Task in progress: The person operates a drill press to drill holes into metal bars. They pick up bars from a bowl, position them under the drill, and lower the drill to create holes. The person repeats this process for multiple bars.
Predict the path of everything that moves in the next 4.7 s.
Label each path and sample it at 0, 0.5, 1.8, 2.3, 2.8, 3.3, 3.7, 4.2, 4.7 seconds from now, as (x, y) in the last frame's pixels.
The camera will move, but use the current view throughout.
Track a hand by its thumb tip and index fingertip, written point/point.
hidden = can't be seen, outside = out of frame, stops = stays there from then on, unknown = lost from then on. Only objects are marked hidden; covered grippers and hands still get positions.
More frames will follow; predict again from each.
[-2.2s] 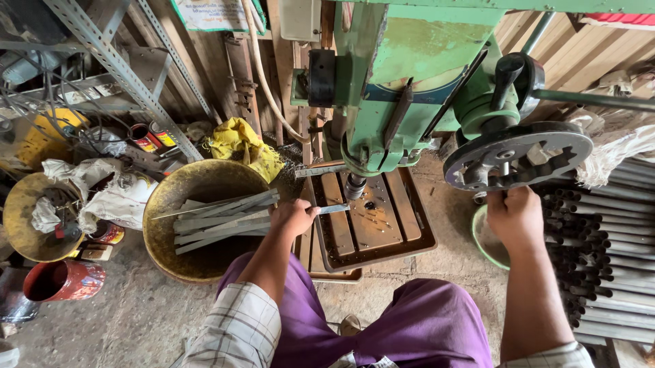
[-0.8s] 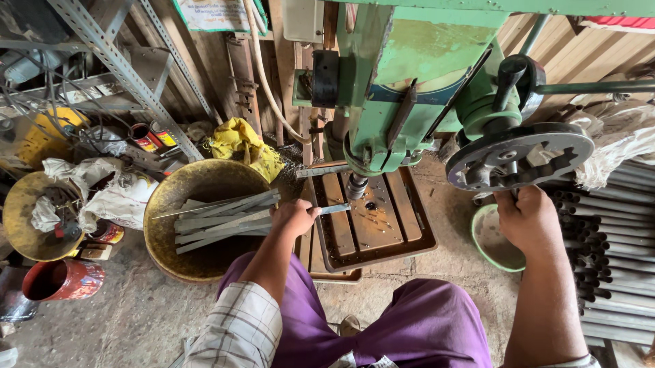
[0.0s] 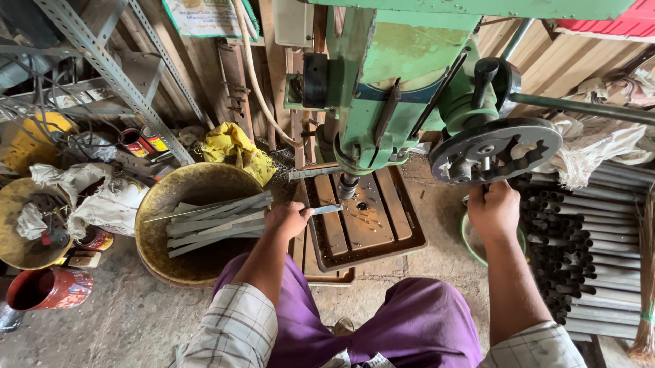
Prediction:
drill press feed lever: (486, 165) (484, 163) (481, 163) (477, 163) (483, 162) (505, 156) (501, 156) (511, 154) (512, 158)
flat gray metal bar: (317, 211) (316, 211) (316, 210) (315, 210) (315, 212) (315, 222) (255, 179) (282, 201) (323, 223)
left hand: (312, 209)/(304, 208) (311, 210)/(305, 210) (311, 210)/(304, 210) (311, 210)/(304, 210) (310, 211)/(304, 213) (302, 233)/(305, 229) (246, 180)/(260, 179) (257, 220)/(270, 206) (307, 220)/(301, 225)
right hand: (478, 179)/(484, 191) (471, 173)/(478, 177) (478, 168)/(474, 183) (474, 167)/(473, 185) (481, 175)/(476, 186) (495, 184)/(494, 190) (493, 183)/(490, 188) (498, 185)/(504, 198) (497, 193)/(498, 196)

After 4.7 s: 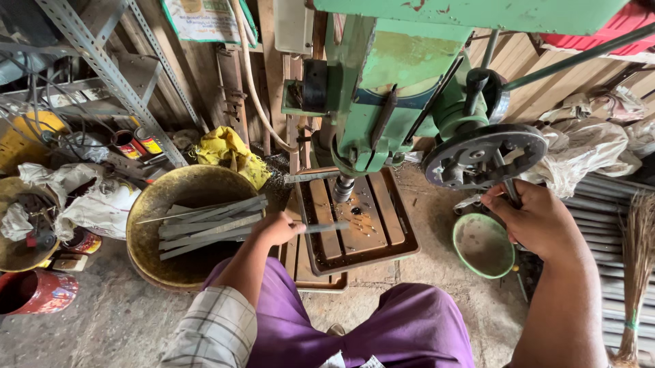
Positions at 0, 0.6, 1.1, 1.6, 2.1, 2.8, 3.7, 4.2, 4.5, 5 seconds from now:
drill press feed lever: (501, 167) (500, 169) (491, 169) (489, 170) (478, 171) (475, 172) (475, 166) (474, 167) stops
flat gray metal bar: (317, 228) (310, 214) stops
left hand: (301, 225)/(295, 229) (300, 217)/(280, 220) (300, 217)/(279, 220) (299, 217)/(280, 216) (298, 219)/(278, 222) (304, 216)/(299, 217) stops
right hand: (488, 200)/(488, 203) (482, 197)/(484, 200) (468, 198)/(480, 205) (466, 198)/(478, 205) (464, 188)/(473, 199) (464, 184)/(468, 190) stops

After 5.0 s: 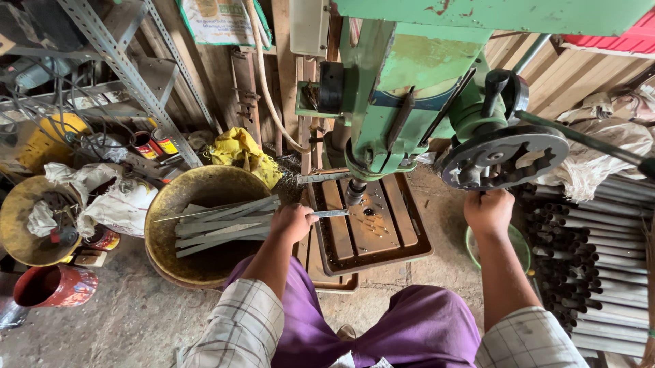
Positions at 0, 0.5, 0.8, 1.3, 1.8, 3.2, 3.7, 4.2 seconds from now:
drill press feed lever: (486, 172) (495, 170) (493, 175) (507, 175) (502, 186) (495, 174) (495, 174) (488, 174)
flat gray metal bar: (322, 214) (320, 214) (291, 230) hidden hidden hidden hidden hidden
flat gray metal bar: hidden hidden hidden hidden (220, 226) (319, 214) stops
left hand: (316, 215)/(313, 216) (313, 216)/(312, 217) (283, 234)/(277, 238) (213, 252)/(206, 250) (215, 233)/(221, 227) (313, 214)/(309, 217) stops
right hand: (474, 182)/(478, 186) (479, 190)/(489, 196) (480, 206)/(489, 206) (480, 195)/(489, 207) (475, 201)/(489, 216) (472, 198)/(487, 203) (471, 196)/(489, 208) (477, 186)/(480, 194)

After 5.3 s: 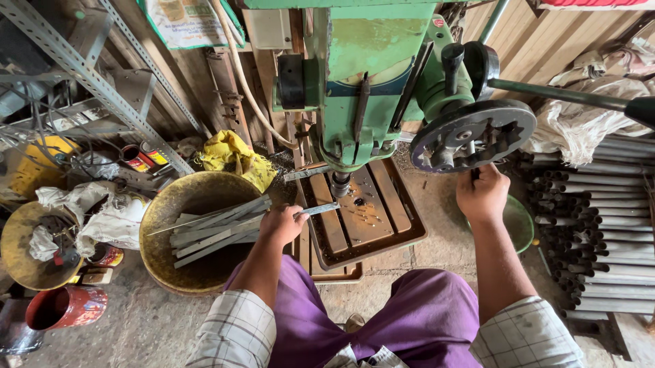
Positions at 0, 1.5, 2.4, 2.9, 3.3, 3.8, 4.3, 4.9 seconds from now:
drill press feed lever: (472, 150) (487, 144) (486, 142) (485, 149) (484, 151) (479, 150) (481, 149) (474, 154)
flat gray metal bar: (314, 211) (310, 233) (301, 214) (311, 212) stops
left hand: (307, 214)/(301, 212) (301, 234)/(302, 234) (278, 225)/(289, 216) (294, 213)/(286, 215) stops
right hand: (465, 162)/(467, 160) (470, 181)/(480, 178) (472, 178)/(476, 176) (465, 178)/(474, 178) (463, 179)/(472, 179) (462, 173)/(476, 180) (462, 176)/(475, 179) (465, 169)/(469, 167)

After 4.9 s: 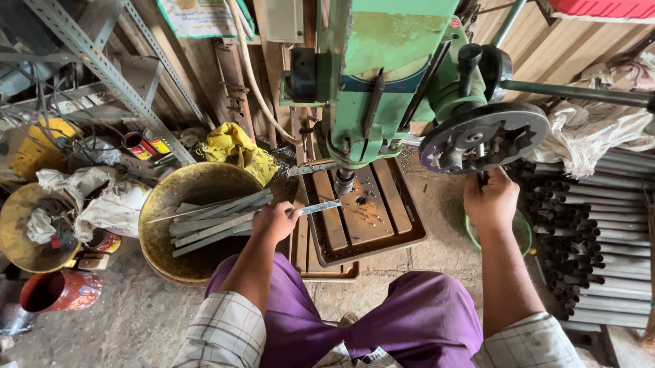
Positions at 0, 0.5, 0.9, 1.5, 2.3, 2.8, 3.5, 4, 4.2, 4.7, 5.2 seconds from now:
drill press feed lever: (480, 152) (478, 147) (477, 147) (476, 149) (490, 144) (499, 148) (505, 158) (495, 148) (493, 145) (490, 147) (482, 148)
flat gray metal bar: (313, 209) (315, 210) (315, 209) (316, 209) (301, 215) hidden hidden hidden hidden hidden hidden
flat gray metal bar: hidden hidden hidden hidden hidden (226, 229) (218, 226) (318, 210) stops
left hand: (299, 211)/(291, 211) (307, 217)/(304, 210) (307, 216)/(305, 211) (308, 215)/(305, 210) (295, 223)/(290, 219) (205, 268)/(200, 260) (224, 238)/(227, 233) (309, 208)/(303, 209) stops
right hand: (470, 168)/(474, 165) (471, 163)/(473, 157) (468, 160)/(473, 159) (469, 161)/(471, 159) (477, 188)/(491, 177) (475, 180)/(486, 180) (473, 183)/(495, 203) (471, 182)/(484, 179) (470, 181)/(483, 177) (466, 180)/(480, 179) (463, 170)/(480, 181)

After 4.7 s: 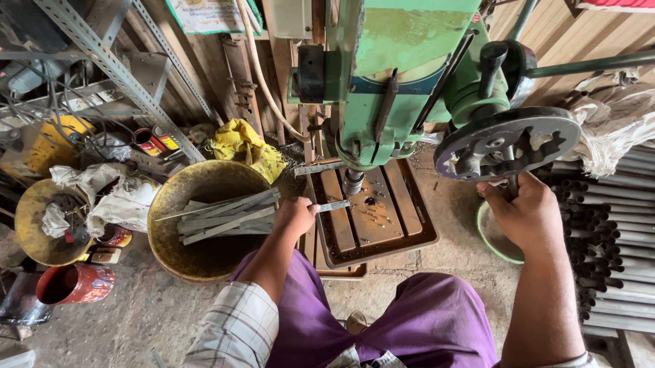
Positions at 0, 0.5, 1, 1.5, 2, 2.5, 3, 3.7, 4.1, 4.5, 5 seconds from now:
drill press feed lever: (509, 156) (499, 156) (495, 154) (494, 154) (494, 156) (493, 157) (491, 155) (517, 146) (511, 145) (515, 146) (530, 145)
flat gray metal bar: (325, 206) (324, 207) (323, 206) (323, 208) (321, 209) (321, 209) (320, 209) (325, 233) (285, 188) (283, 185) (320, 227)
left hand: (318, 206)/(312, 208) (317, 205)/(311, 209) (316, 207)/(309, 208) (315, 208)/(309, 209) (314, 210)/(309, 210) (314, 210)/(308, 210) (313, 209)/(307, 210) (318, 232)/(310, 231) (279, 199)/(278, 201) (287, 198)/(295, 192) (310, 237)/(311, 231)
right hand: (482, 189)/(496, 189) (478, 178)/(494, 190) (486, 170)/(489, 174) (481, 167)/(486, 172) (482, 171)/(485, 178) (481, 170)/(483, 178) (478, 167)/(482, 181) (510, 185)/(507, 187) (494, 185)/(501, 187) (495, 185)/(500, 183) (521, 183)/(538, 169)

